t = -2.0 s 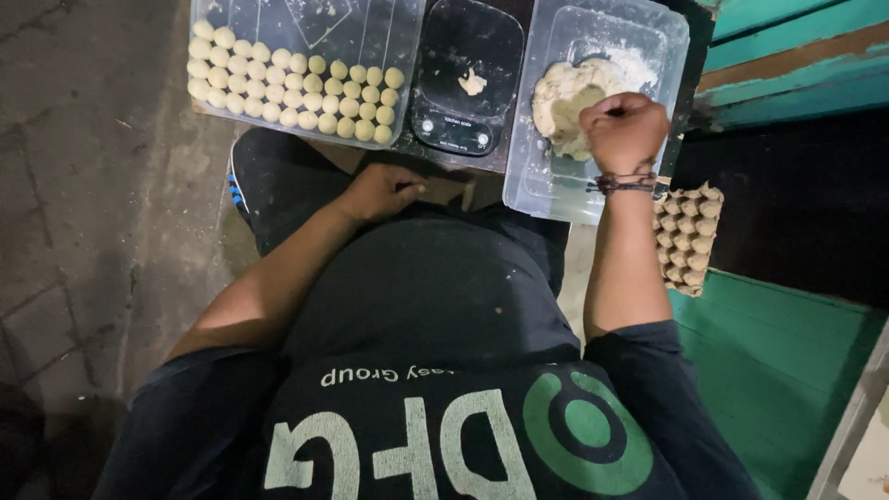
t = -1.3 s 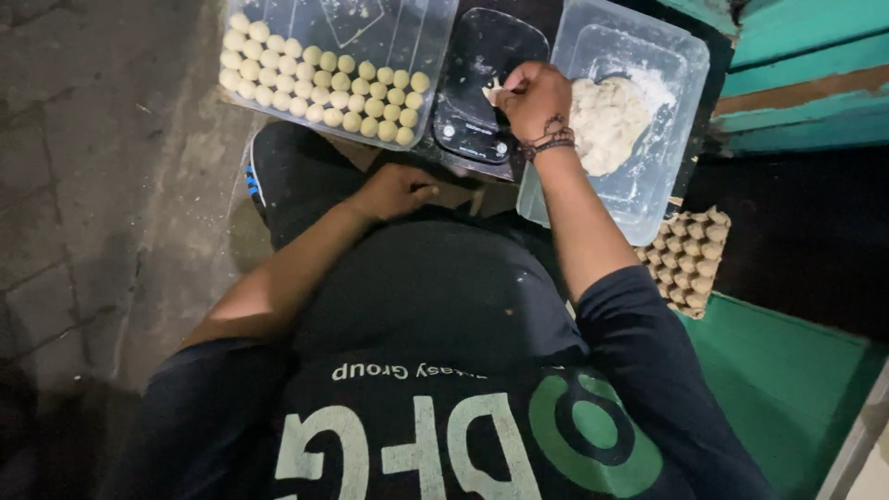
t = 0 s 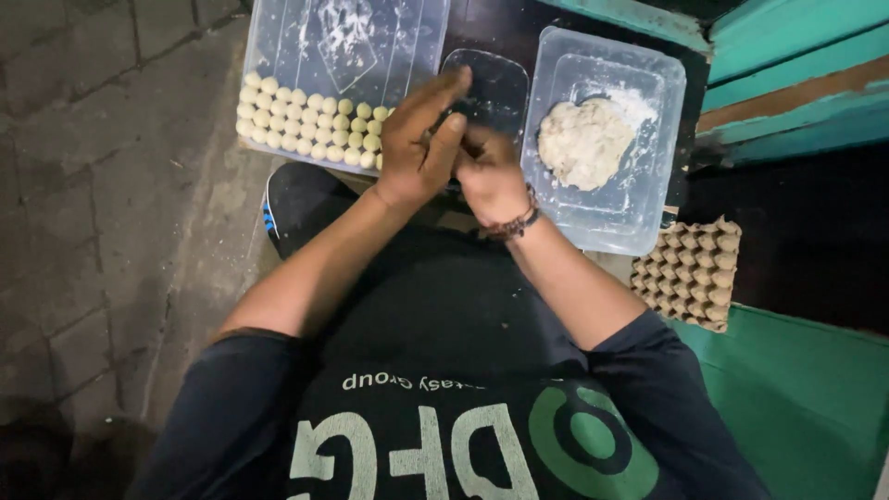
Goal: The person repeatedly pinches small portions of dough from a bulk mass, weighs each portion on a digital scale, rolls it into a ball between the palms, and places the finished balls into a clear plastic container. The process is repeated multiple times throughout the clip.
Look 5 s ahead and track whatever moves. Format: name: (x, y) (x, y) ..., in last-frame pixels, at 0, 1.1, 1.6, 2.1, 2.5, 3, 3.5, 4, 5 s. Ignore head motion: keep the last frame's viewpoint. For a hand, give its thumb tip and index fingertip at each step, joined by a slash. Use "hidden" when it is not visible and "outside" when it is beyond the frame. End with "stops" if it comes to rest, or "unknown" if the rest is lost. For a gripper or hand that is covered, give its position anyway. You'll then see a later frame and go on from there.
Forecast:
left hand: (458, 117)/(466, 79) (548, 257)/(589, 164) (543, 223)/(565, 117) (561, 245)/(591, 153) (547, 217)/(569, 94) (572, 247)/(605, 154) (568, 201)/(573, 106) (564, 235)/(582, 143) (559, 230)/(558, 121)
right hand: (442, 137)/(439, 150) (575, 114)/(498, 67) (601, 123)/(532, 89) (527, 188)/(483, 102) (618, 119)/(529, 67) (598, 125)/(518, 68) (623, 123)/(534, 75) (609, 116)/(516, 67) (561, 130)/(482, 107)

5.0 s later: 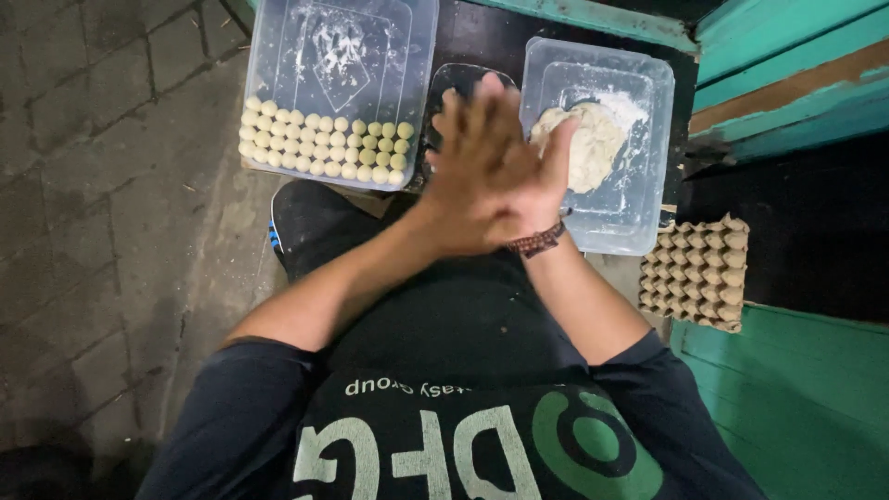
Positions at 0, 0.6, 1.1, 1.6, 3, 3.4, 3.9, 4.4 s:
small dough portion: hidden hidden hidden hidden (389, 98) (396, 107) (403, 117) (403, 117)
left hand: (541, 230)/(528, 124) (513, 185)/(511, 102) (533, 243)/(557, 156) (535, 186)/(513, 104) (388, 99)/(390, 89) (406, 115)/(409, 113) (401, 120)/(410, 121) (450, 186)/(456, 177)
right hand: (539, 133)/(461, 116) (546, 198)/(528, 117) (544, 141)/(487, 91) (520, 159)/(491, 113) (558, 133)/(523, 125) (573, 164)/(558, 157) (601, 192)/(599, 183) (549, 189)/(564, 167)

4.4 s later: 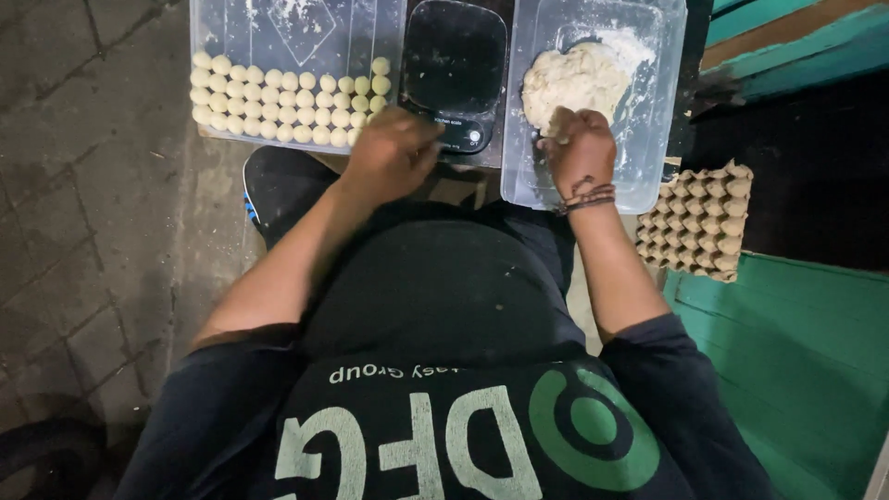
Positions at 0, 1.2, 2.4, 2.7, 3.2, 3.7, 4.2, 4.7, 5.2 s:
small dough portion: hidden hidden hidden (583, 110) (472, 99) (456, 87) stops
left hand: (436, 147)/(441, 136) (434, 190)/(435, 185) (428, 195)/(434, 188) (429, 196)/(433, 190) (423, 197)/(426, 194) (425, 199)/(423, 198) (424, 198)/(424, 198) (424, 198)/(425, 192) (425, 199)/(423, 201)
right hand: (545, 143)/(562, 117) (550, 120)/(560, 111) (579, 106)/(565, 103) (583, 103)/(582, 98) (475, 90)/(462, 82) (466, 86)/(451, 83) (473, 92)/(446, 77) (567, 62)/(558, 60) (607, 95)/(600, 93)

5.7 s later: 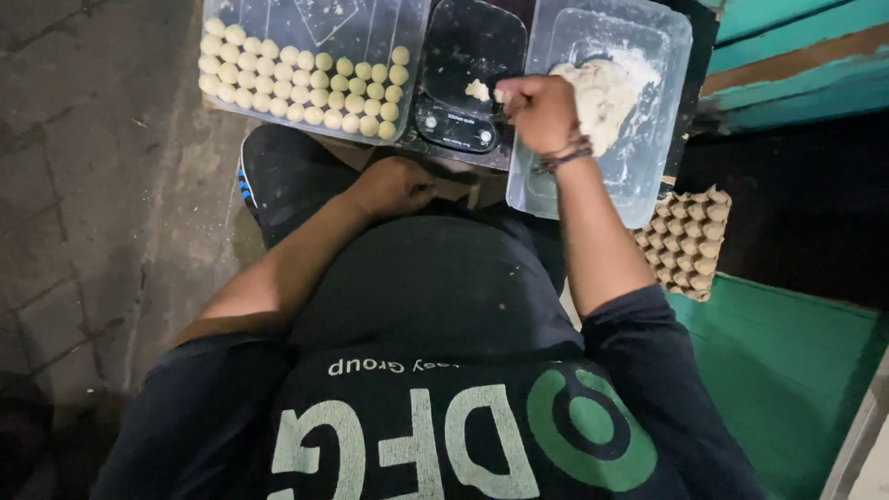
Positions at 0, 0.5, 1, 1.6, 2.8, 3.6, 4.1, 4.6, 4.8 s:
left hand: (432, 196)/(428, 197) (429, 194)/(431, 193) (432, 183)/(441, 173) (436, 61)/(449, 41) (575, 211)/(615, 118) (557, 180)/(571, 65) (567, 256)/(620, 163) (555, 172)/(565, 58) (566, 222)/(607, 124)
right hand: (524, 103)/(494, 91) (500, 86)/(484, 94) (480, 86)/(472, 83) (448, 140)/(452, 65) (598, 95)/(545, 53) (594, 107)/(524, 62) (553, 112)/(507, 70) (605, 103)/(518, 55) (610, 93)/(527, 35)

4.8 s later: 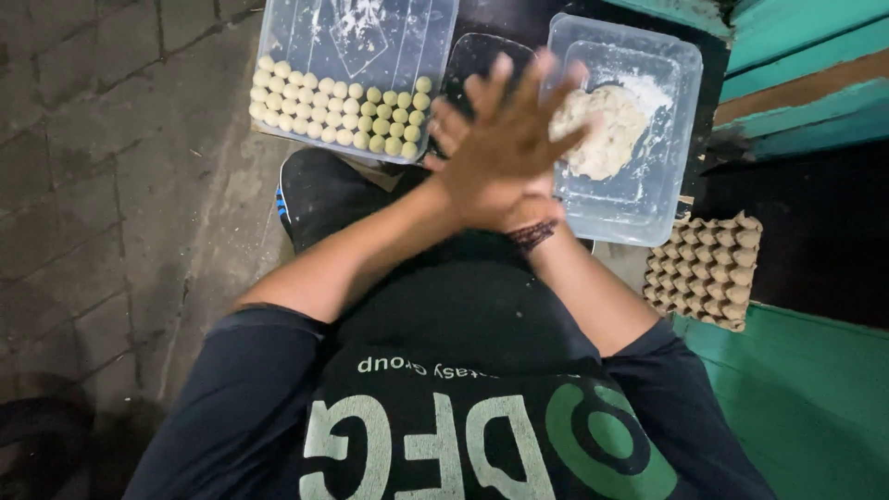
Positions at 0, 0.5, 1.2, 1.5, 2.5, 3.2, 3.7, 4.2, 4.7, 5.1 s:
small dough portion: hidden hidden hidden hidden hidden hidden (513, 132) (412, 74) (412, 80) (412, 85)
left hand: (564, 217)/(595, 122) (566, 190)/(574, 96) (605, 122)/(528, 83) (549, 178)/(545, 73) (545, 171)/(545, 67) (523, 145)/(509, 36) (511, 142)/(516, 128) (414, 75)/(414, 67) (412, 81)/(409, 101) (406, 84)/(404, 94)
right hand: (602, 99)/(523, 50) (617, 96)/(541, 53) (601, 109)/(526, 62) (604, 104)/(533, 69) (582, 102)/(500, 85) (483, 144)/(463, 103) (560, 97)/(508, 77) (586, 120)/(581, 118) (655, 168)/(654, 162) (621, 144)/(625, 120)

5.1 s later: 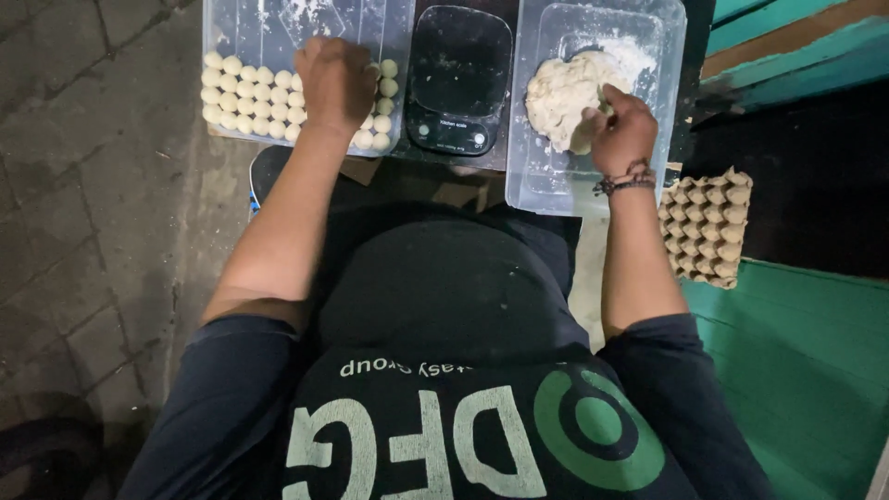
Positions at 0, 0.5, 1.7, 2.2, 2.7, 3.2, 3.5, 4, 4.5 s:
small dough portion: hidden hidden hidden hidden (607, 119) (499, 108) (456, 83) stops
left hand: (367, 66)/(367, 78) (388, 71)/(393, 63) (531, 204)/(529, 196) (523, 184)/(534, 177) (519, 193)/(537, 180) (482, 204)/(482, 199) (443, 203)/(442, 204) (435, 209)/(437, 210) (432, 208)/(438, 209)
right hand: (602, 112)/(605, 86) (597, 104)/(598, 98) (579, 119)/(579, 102) (590, 95)/(588, 93) (621, 105)/(614, 102) (495, 114)/(492, 92) (457, 83)/(459, 70) (472, 87)/(466, 71) (566, 84)/(562, 70)

